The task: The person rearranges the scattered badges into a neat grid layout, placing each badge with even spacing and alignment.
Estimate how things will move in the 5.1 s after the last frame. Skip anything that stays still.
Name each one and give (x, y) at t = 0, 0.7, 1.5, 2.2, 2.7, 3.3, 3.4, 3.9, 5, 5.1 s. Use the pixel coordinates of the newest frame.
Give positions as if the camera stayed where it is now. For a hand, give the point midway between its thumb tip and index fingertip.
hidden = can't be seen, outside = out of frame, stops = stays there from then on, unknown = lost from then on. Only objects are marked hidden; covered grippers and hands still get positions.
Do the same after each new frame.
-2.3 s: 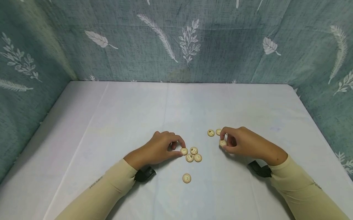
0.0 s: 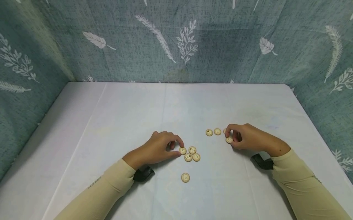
round cream badge: (185, 177) (185, 177) (185, 177) (185, 177) (185, 177) (185, 177) (185, 177) (185, 177) (180, 184) (180, 185)
right hand: (224, 140) (221, 139) (209, 145) (196, 157) (186, 170) (181, 175) (181, 175) (181, 177) (176, 184) (175, 185)

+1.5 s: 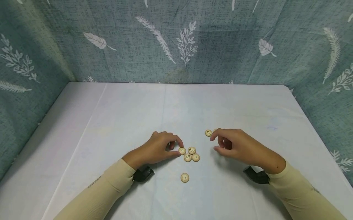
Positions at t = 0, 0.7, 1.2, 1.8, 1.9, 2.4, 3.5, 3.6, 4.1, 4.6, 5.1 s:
round cream badge: (185, 178) (185, 178) (185, 178) (185, 178) (185, 178) (185, 178) (179, 184) (179, 184) (180, 187) stops
right hand: (209, 145) (196, 157) (186, 170) (181, 174) (181, 175) (180, 177) (175, 184) (175, 185) (175, 187) stops

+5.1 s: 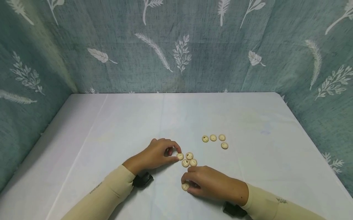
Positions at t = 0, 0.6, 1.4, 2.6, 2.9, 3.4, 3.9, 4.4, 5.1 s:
round cream badge: (185, 186) (185, 185) (189, 179) (197, 160) (200, 157) (202, 154) (205, 151) (208, 148) (212, 146)
right hand: (180, 186) (182, 186) (186, 179) (193, 161) (196, 158) (198, 154) (200, 152) (203, 149) (208, 147)

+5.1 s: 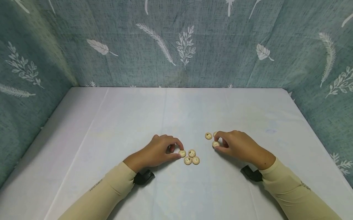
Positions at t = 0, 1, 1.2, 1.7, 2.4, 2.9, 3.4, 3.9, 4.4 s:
right hand: (211, 145) (214, 143) (215, 144) (214, 143) (214, 144) (210, 145) (204, 152) (199, 156) (194, 157)

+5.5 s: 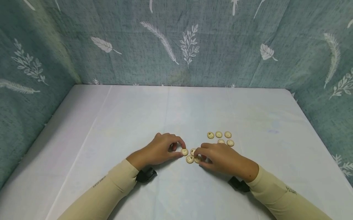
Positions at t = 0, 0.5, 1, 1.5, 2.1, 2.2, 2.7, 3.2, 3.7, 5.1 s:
round cream badge: (197, 159) (197, 159) (198, 160) (199, 159) (199, 158) (200, 157) (204, 152) (206, 149) (208, 146) (211, 143)
right hand: (193, 160) (193, 160) (193, 160) (194, 159) (195, 158) (196, 157) (199, 152) (202, 149) (204, 146) (207, 143)

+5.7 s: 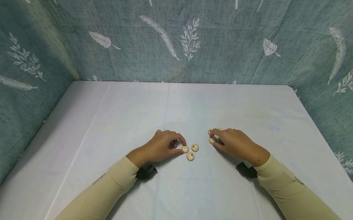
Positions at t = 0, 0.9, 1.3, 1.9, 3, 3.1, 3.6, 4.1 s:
right hand: (207, 141) (202, 142) (198, 147) (193, 151) (191, 151) (191, 151) (192, 153) (192, 155)

